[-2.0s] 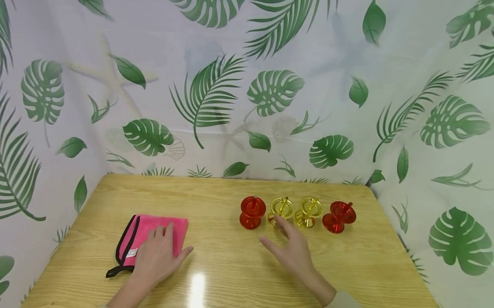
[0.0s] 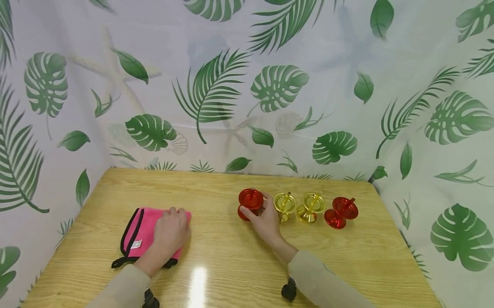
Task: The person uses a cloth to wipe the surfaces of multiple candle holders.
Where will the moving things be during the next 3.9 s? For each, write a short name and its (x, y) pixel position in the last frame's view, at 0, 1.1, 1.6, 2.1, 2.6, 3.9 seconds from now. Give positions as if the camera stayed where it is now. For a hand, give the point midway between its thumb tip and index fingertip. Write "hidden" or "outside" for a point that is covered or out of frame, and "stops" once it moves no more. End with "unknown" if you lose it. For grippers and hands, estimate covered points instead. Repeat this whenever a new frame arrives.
pink cloth with black trim: (156, 234) (174, 236) (200, 242) (225, 241) (233, 233) (223, 244)
red metallic candle holder: (250, 204) (261, 216) (263, 226) (261, 236) stops
left hand: (196, 218) (203, 216) (217, 217) (240, 223) (249, 228) (244, 234)
right hand: (259, 196) (263, 208) (263, 219) (260, 228) (262, 226) (263, 232)

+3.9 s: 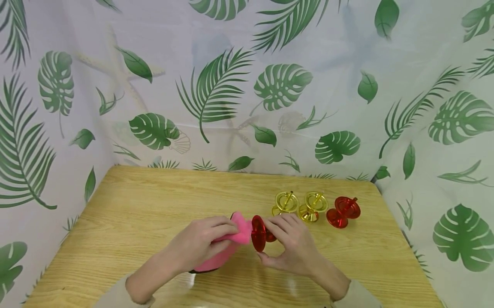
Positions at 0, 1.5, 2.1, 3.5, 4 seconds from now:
pink cloth with black trim: (224, 241) (233, 233) (226, 240) (224, 245) (224, 241)
right hand: (264, 230) (258, 228) (267, 231) (261, 219) (264, 219)

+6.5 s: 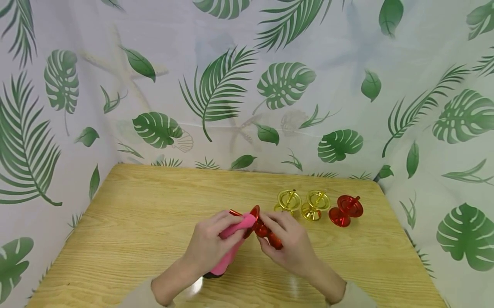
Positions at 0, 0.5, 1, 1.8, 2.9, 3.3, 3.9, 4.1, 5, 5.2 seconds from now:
pink cloth with black trim: (230, 242) (233, 246) (225, 237) (222, 243) (223, 246) (215, 242) (217, 232) (227, 236) (233, 232) (235, 230)
red metallic candle holder: (262, 228) (261, 229) (260, 229) (259, 229) (263, 228) (269, 229) (260, 243) stops
left hand: (253, 220) (256, 218) (246, 222) (242, 222) (241, 223) (229, 218) (236, 214) (248, 222) (256, 231) (253, 233)
right hand: (264, 218) (265, 219) (264, 221) (262, 221) (268, 224) (275, 225) (269, 237) (267, 237) stops

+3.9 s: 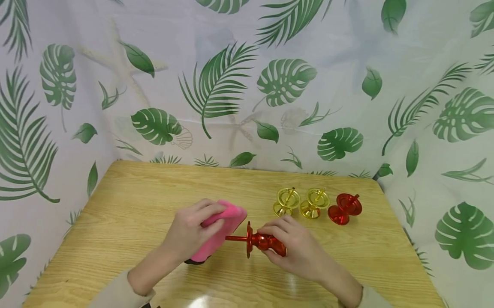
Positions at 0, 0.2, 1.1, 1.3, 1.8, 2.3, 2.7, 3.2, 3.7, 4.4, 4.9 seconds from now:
pink cloth with black trim: (216, 230) (226, 234) (232, 230) (234, 228) (230, 228) (230, 232) (230, 234) (229, 229) (229, 229) (226, 240) (231, 227)
left hand: (235, 212) (247, 220) (255, 229) (252, 231) (249, 242) (252, 232) (253, 232) (251, 245) (250, 244) (253, 230) (252, 243)

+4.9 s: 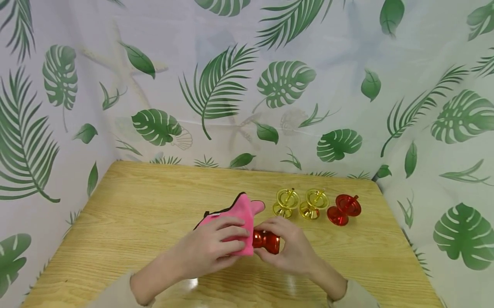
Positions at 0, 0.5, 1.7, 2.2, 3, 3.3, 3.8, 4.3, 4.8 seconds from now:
pink cloth with black trim: (231, 227) (229, 225) (225, 245) (231, 243) (235, 248) (234, 247) (232, 244) (233, 248) (236, 247)
red metallic candle holder: (259, 240) (260, 236) (266, 216) (264, 216) (262, 221) stops
left hand: (252, 243) (251, 241) (240, 222) (251, 219) (258, 214) (254, 219) (248, 221) (254, 221) (258, 218)
right hand: (262, 233) (261, 231) (271, 209) (266, 211) stops

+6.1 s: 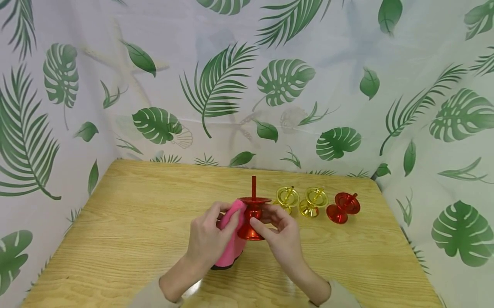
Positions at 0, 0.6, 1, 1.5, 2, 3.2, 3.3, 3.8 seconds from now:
left hand: (245, 207) (251, 210) (253, 208) (258, 212) (252, 210) stops

